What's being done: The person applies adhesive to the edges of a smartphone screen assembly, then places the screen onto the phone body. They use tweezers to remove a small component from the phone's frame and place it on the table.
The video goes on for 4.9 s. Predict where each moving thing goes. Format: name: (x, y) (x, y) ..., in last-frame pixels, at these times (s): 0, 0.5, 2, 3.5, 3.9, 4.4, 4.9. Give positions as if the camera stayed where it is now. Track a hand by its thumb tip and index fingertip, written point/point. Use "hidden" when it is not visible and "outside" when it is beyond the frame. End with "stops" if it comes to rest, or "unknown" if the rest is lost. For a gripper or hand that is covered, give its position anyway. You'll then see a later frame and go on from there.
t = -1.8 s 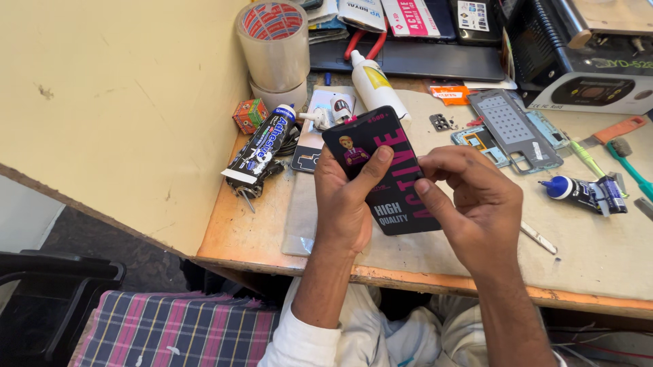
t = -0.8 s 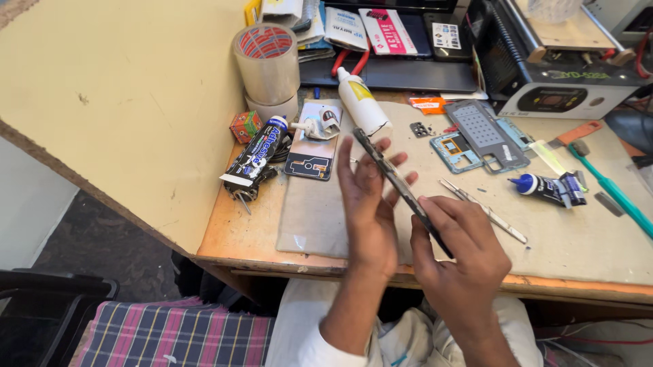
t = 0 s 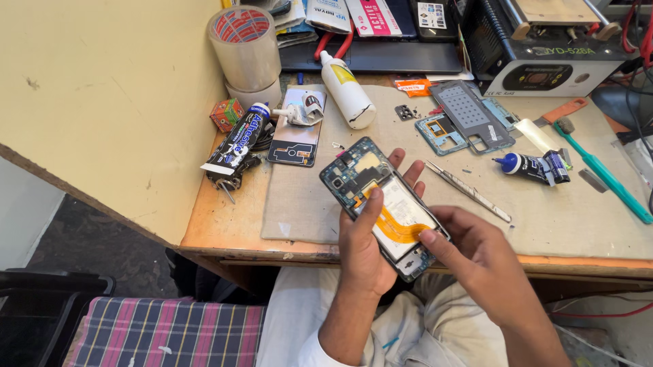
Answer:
smartphone body with orange flex cable: (386, 209) (409, 205) (386, 208) stops
turquoise phone back cover with grey inside: (471, 116) (471, 116) (471, 116) (471, 116) (471, 116) (466, 113) (512, 104)
left hand: (379, 188)/(377, 149) (364, 195)/(367, 179) (368, 227)/(356, 203) (366, 242)/(357, 215) (363, 243)/(355, 212) (443, 163)/(425, 147) (444, 157)/(432, 114)
right hand: (424, 238)/(423, 213) (452, 202)/(442, 189) (400, 241)/(397, 195) (463, 217)/(465, 216) (470, 155)/(484, 134) (476, 156)/(491, 147) (553, 117)/(554, 124)

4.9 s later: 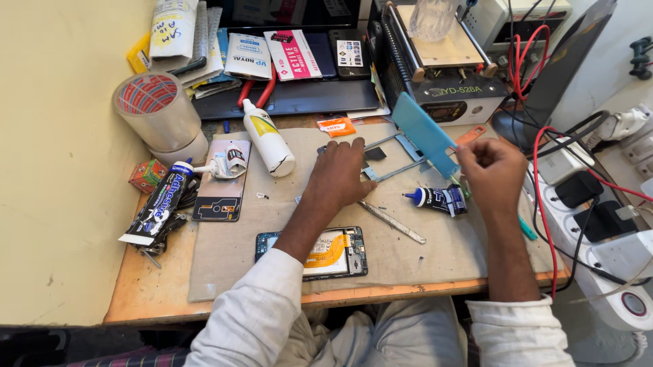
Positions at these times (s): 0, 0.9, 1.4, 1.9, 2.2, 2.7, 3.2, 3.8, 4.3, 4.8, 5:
light blue phone midframe: (380, 160) (331, 246) (372, 230) (455, 182) (453, 186) (332, 239) (316, 252) (304, 254) stops
turquoise phone back cover with grey inside: (426, 136) (406, 156) stops
left hand: (372, 189)/(358, 149) (298, 280)/(292, 222) (273, 265)/(272, 239) (259, 264)/(260, 249) (253, 267)/(255, 252) (255, 269)/(254, 253) (256, 268)/(256, 252) (280, 280)/(271, 231) (283, 282)/(272, 223) (298, 284)/(287, 224) (297, 286)/(287, 230)
right hand: (459, 147)/(461, 153) (373, 277)/(371, 210) (396, 263)/(398, 207) (482, 227)/(436, 199) (489, 221)/(423, 202) (359, 275)/(365, 217) (343, 282)/(340, 221) (327, 278)/(327, 222) (318, 275)/(323, 222) (316, 281)/(311, 226) (309, 281)/(305, 229)

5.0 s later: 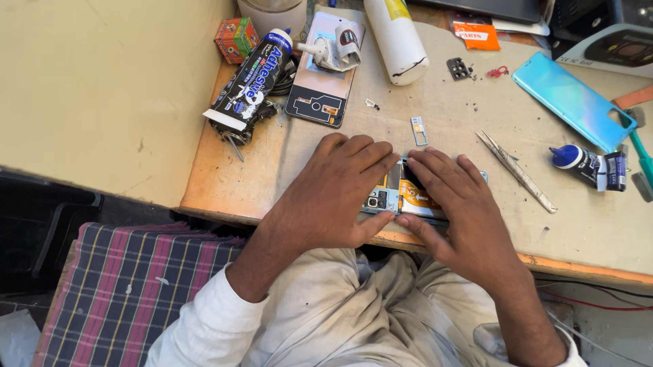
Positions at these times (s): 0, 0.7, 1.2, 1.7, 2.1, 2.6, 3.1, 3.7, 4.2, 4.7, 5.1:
light blue phone midframe: (410, 190) (412, 193) (441, 176) (563, 168) (514, 218) (514, 293) (525, 296) (538, 317) (505, 325) (496, 320) (475, 290)
left hand: (387, 221)/(392, 157) (381, 230)/(395, 148) (377, 205)/(373, 115) (422, 195)/(428, 152) (519, 207)/(573, 141) (537, 232)/(562, 212) (527, 257)/(527, 239) (545, 273)/(545, 255) (512, 280)/(521, 264) (525, 310)/(589, 264) (488, 274)/(519, 218)
right hand: (400, 219)/(411, 160) (408, 234)/(415, 158) (450, 227)/(461, 139) (649, 194)/(531, 134) (601, 206)/(477, 183) (566, 233)/(449, 232) (561, 237)/(451, 223) (570, 245)/(445, 237) (523, 294)/(454, 268) (483, 299)/(471, 279) (484, 287)/(474, 261)

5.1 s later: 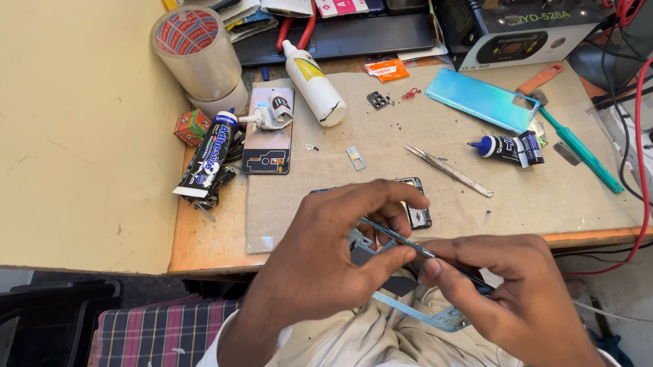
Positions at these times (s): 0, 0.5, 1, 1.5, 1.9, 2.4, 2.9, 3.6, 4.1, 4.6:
light blue phone midframe: (418, 275) (377, 238) (389, 214) (393, 204) (399, 192) (424, 181) (478, 174) (502, 150) (482, 147) (489, 157)
left hand: (409, 257)/(420, 205) (358, 217)/(357, 198) (364, 207)/(359, 189) (369, 197)/(366, 182) (376, 200)/(369, 183) (399, 211)/(387, 187) (451, 206)/(444, 187) (483, 170)/(479, 159) (469, 165)/(465, 152) (470, 175)/(471, 162)
right hand: (438, 272)/(426, 252) (443, 169)/(439, 153) (456, 166)/(452, 159) (436, 212)/(433, 177) (402, 212)/(399, 181) (427, 216)/(437, 189) (484, 200)/(488, 189) (508, 170)/(509, 163) (485, 168)/(489, 156) (487, 175)/(494, 165)

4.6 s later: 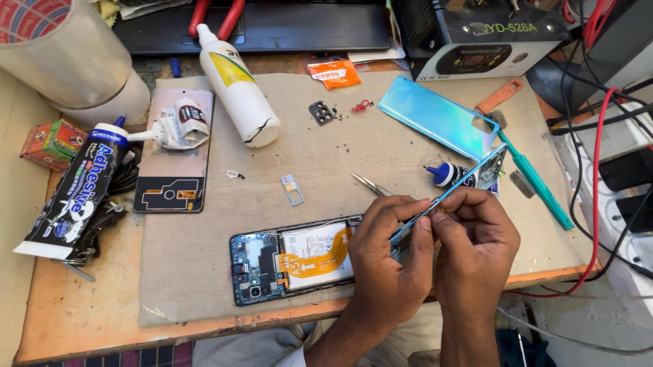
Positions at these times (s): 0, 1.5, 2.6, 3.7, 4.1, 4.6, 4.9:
light blue phone midframe: (444, 197) (268, 192) (389, 246) (398, 233) (315, 207) (232, 236) (187, 255)
metal tweezers: (375, 188) (405, 189) (404, 226) (414, 251) (577, 307) (421, 318) (325, 338)
left hand: (423, 221)/(425, 205) (218, 195)/(218, 179) (342, 218)/(336, 196) (344, 216)/(357, 204) (243, 209)/(252, 188) (130, 247)/(139, 226) (59, 303)/(68, 282)
right hand: (441, 213)/(448, 203) (400, 193)/(402, 182) (418, 216)/(414, 213) (400, 239)/(407, 222) (530, 301)/(538, 282) (418, 323)/(418, 309) (331, 349)/(334, 338)

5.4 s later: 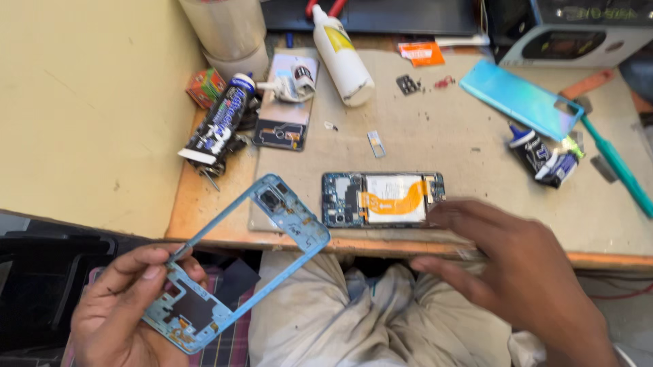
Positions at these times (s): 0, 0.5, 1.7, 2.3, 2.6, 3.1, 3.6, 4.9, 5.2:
smartphone body with orange flex cable: (384, 199) (383, 205) (393, 180) (298, 203) (299, 200) stops
light blue phone midframe: (235, 263) (238, 265) (231, 254) (201, 270) (208, 253) (232, 252) (338, 213) (477, 178) (481, 184)
metal tweezers: (467, 253) (409, 240) (438, 211) (304, 261) (304, 267) (525, 124) (476, 154) (527, 243) (520, 256)
left hand: (154, 272)/(161, 256) (163, 273)/(173, 260) (149, 263)/(157, 248) (104, 276)/(150, 289) (124, 253)/(161, 255) (165, 240)/(199, 256) (301, 223)/(293, 200) (452, 220)/(450, 195) (454, 227)/(446, 202)
right hand: (412, 265)/(423, 219) (389, 250)/(388, 197) (437, 206)/(422, 174) (323, 246)/(305, 209) (320, 257)/(308, 217) (507, 134)/(511, 119) (485, 159)/(482, 145) (472, 219)/(465, 217) (469, 224)/(468, 221)

